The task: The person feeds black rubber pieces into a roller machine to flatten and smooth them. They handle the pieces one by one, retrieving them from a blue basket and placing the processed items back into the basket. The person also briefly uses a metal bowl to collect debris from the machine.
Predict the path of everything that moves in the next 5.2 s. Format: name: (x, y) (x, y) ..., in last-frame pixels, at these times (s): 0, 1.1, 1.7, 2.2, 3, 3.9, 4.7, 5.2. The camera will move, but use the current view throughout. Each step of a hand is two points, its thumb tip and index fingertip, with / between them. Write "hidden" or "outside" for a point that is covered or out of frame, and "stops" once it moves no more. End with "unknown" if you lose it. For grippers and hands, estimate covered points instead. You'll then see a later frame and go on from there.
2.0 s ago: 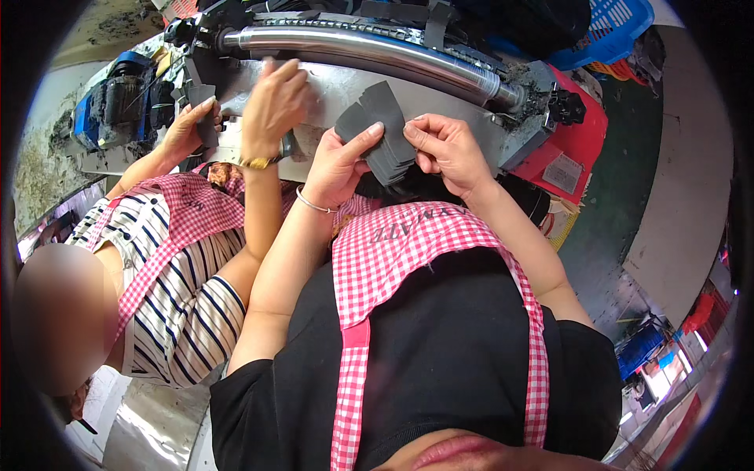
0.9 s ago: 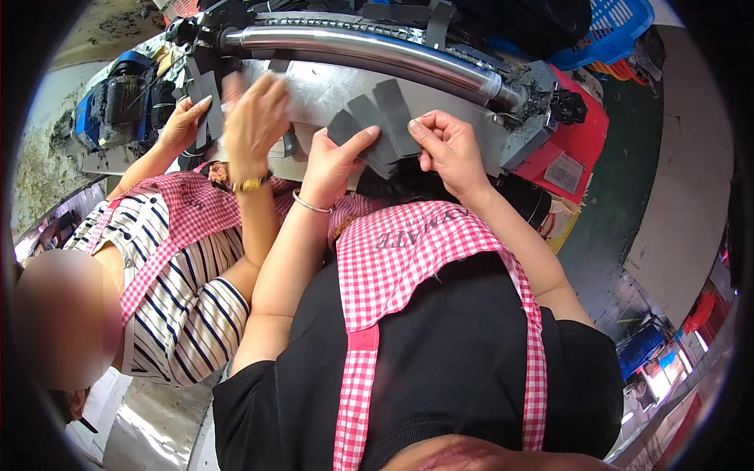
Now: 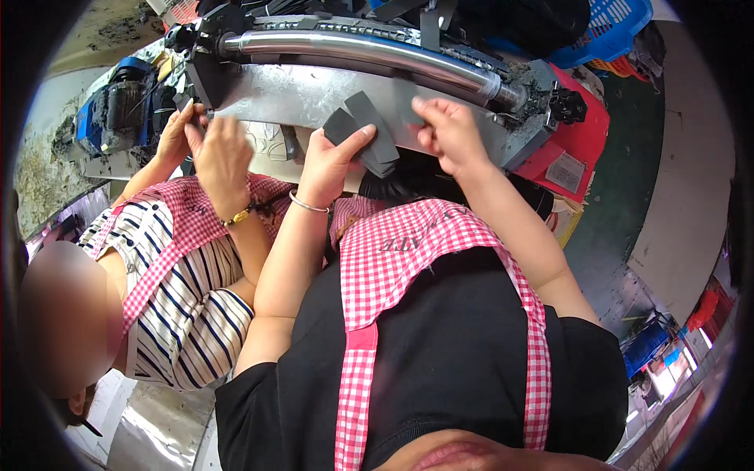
stack of black rubber strips: (362, 133) (376, 127) (369, 125) (367, 129) (368, 115) hidden hidden hidden
black rubber strip: hidden hidden (384, 112) (388, 115) (391, 113) (416, 96) hidden hidden
heap of loose black rubber strips: hidden (434, 22) (434, 22) (434, 22) (434, 22) (434, 22) (444, 29) (447, 8)
left hand: (373, 128)/(373, 121) (382, 123)/(384, 126) (376, 125)/(379, 128) (369, 122)/(375, 133) (362, 121)/(364, 129) (367, 105)/(370, 108) (436, 36)/(399, 4) (447, 12)/(427, 1)
right hand: (409, 104)/(407, 117) (398, 124)/(399, 131) (396, 120)/(399, 129) (395, 120)/(399, 132) (402, 109)/(402, 124) (420, 96)/(410, 106) (488, 66)/(489, 50) (482, 41)/(473, 40)

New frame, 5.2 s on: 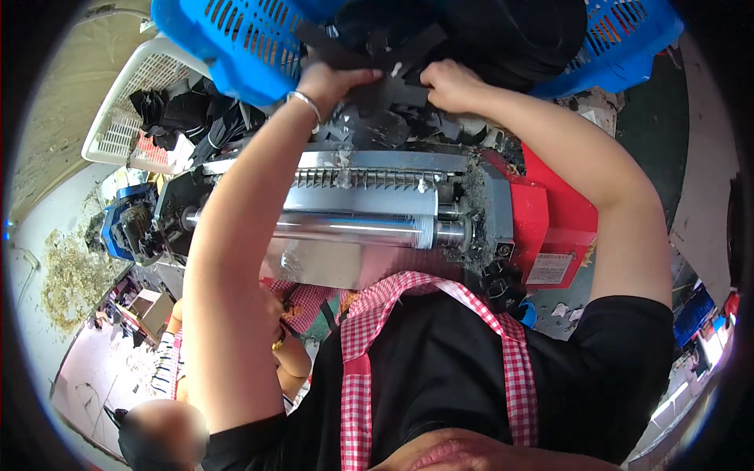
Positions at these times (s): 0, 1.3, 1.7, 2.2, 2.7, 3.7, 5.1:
heap of loose black rubber strips: (379, 68) (353, 98) (378, 105) (369, 90) (367, 35) (391, 26) hidden
left hand: (378, 79)/(358, 60) (310, 4)/outside (363, 141)/(331, 122) (377, 133)/(348, 114) (315, 6)/outside (350, 15)/outside (326, 271)/(316, 199)
right hand: (434, 94)/(426, 92) (467, 119)/(469, 108) (418, 124)/(419, 102) (387, 136)/(396, 120) outside outside (631, 301)/(607, 293)

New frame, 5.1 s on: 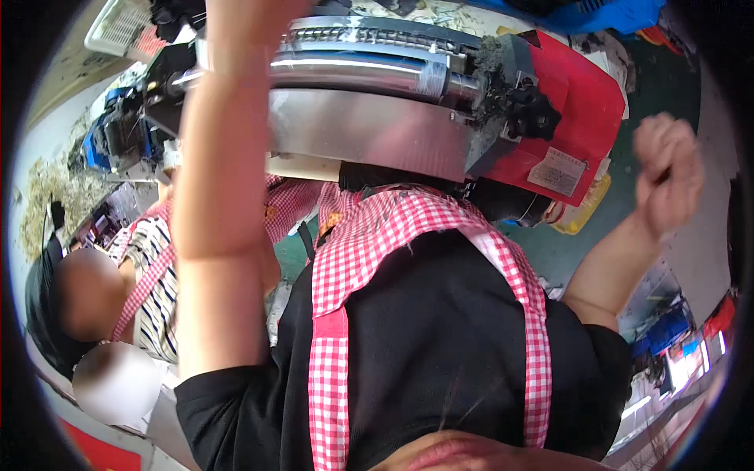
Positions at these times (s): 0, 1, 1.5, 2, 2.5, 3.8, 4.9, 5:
small bundle of black rubber strips: hidden (348, 126) (303, 133) (299, 155) stops
small bundle of black rubber strips: hidden (406, 134) (343, 149) stops
large banded bundle of black rubber pieces: hidden (504, 173) (504, 173) (497, 179) (464, 229) (410, 175) (416, 167) (419, 165)
left hand: outside (360, 165)/(325, 139) (328, 163)/(289, 153) (490, 186)/(489, 150) (439, 253)/(454, 187) (405, 179)/(374, 147) (397, 174)/(396, 140) (398, 170)/(399, 137)
right hand: (677, 150)/(647, 157) (402, 163)/(434, 140) (432, 198)/(442, 188) (519, 198)/(520, 189) (513, 236)/(501, 204) (230, 81)/(240, 26) (366, 26)/(407, 4) (379, 5)/outside

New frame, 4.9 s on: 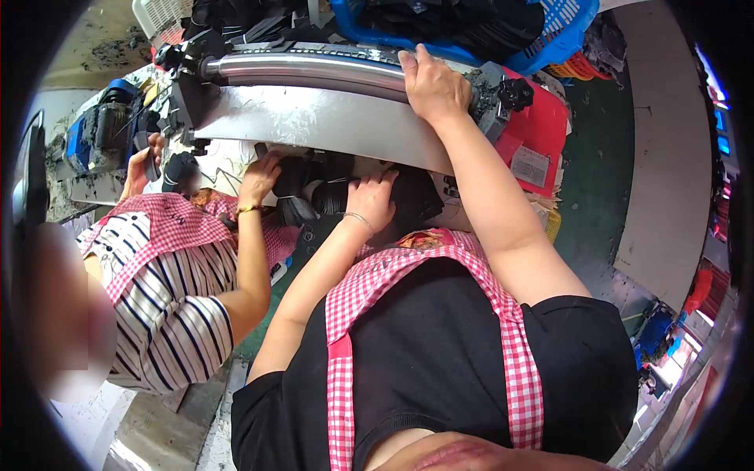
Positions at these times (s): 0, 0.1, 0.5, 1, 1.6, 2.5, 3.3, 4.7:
large banded bundle of black rubber pieces: (408, 198) (410, 196) (407, 193) (407, 196) (367, 270) hidden hidden hidden
metal bowl with white contents: hidden hidden hidden hidden (215, 372) (215, 372) (215, 372) (265, 394)
left hand: (390, 204)/(393, 170) (391, 200)/(395, 169) (392, 202)/(388, 168) (394, 201)/(391, 166) (323, 232)/(350, 202) (275, 412)/(267, 395) (249, 384)/(253, 380) (264, 413)/(242, 383)
right hand: (402, 56)/(425, 50) (413, 43)/(441, 39) (466, 185)/(472, 186) (437, 184)/(442, 183) (403, 230)/(363, 227) (272, 421)/(266, 421) (213, 334)/(212, 328) (295, 400)/(298, 397)

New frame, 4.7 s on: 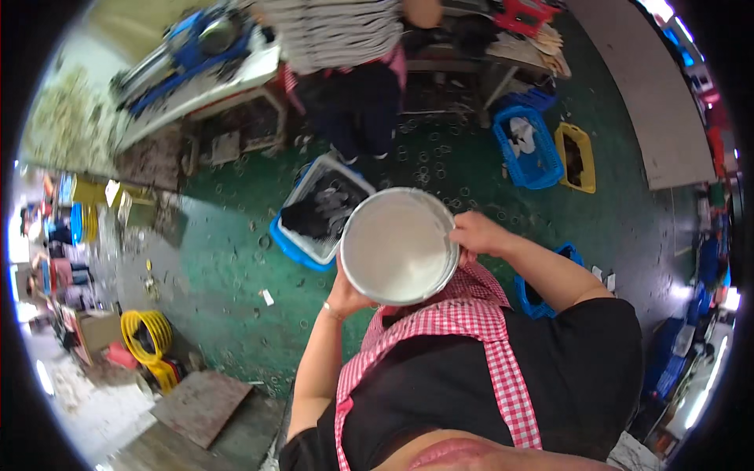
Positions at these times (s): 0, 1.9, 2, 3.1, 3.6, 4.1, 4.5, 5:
metal bowl with white contents: (398, 246) outside outside outside (465, 9) (464, 11) outside (404, 102)
left hand: (393, 308)/(355, 238) outside outside outside outside/(425, 4) (457, 9)/(429, 9) (461, 16)/outside (422, 151)/(392, 154)
right hand: (450, 238)/(449, 244) outside/(503, 6) outside/(503, 5) outside/(503, 4) (494, 1)/(500, 19) (491, 7)/(494, 23) (492, 7)/(494, 16) (428, 80)/(434, 82)

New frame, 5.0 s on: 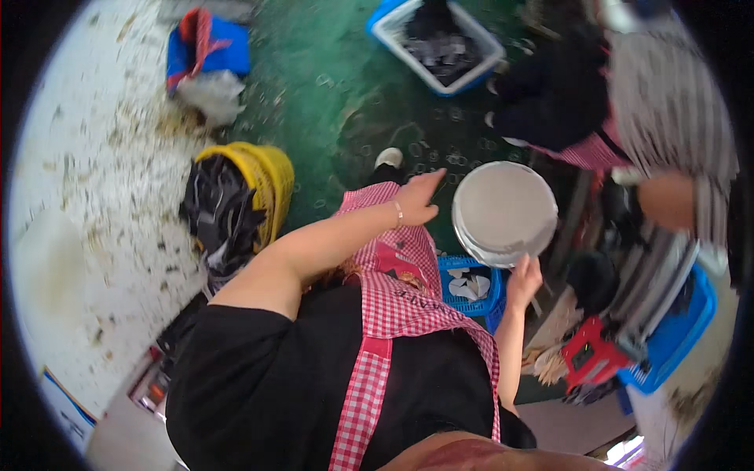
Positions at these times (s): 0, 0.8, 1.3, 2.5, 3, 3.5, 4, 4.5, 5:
large banded bundle of black rubber pieces: hidden hidden hidden (542, 320) (546, 336) stops
metal bowl with white contents: (504, 214) (277, 134) (277, 134) hidden hidden hidden hidden hidden hidden
left hand: (434, 208)/(444, 170) (281, 182)/(277, 172) (334, 210)/(348, 196) (547, 320)/(566, 313) (548, 328)/(567, 325) (548, 326)/(567, 324) (552, 333)/(564, 325) (547, 329)/(565, 325) (547, 328)/(566, 324)
right hand: (524, 257)/(520, 261) (306, 132)/(313, 134) (350, 196)/(369, 178) (544, 388)/(545, 380) (587, 411)/(603, 415) (589, 407)/(600, 412) (669, 325)/(675, 332) (639, 340)/(641, 344) (626, 358)/(622, 357)

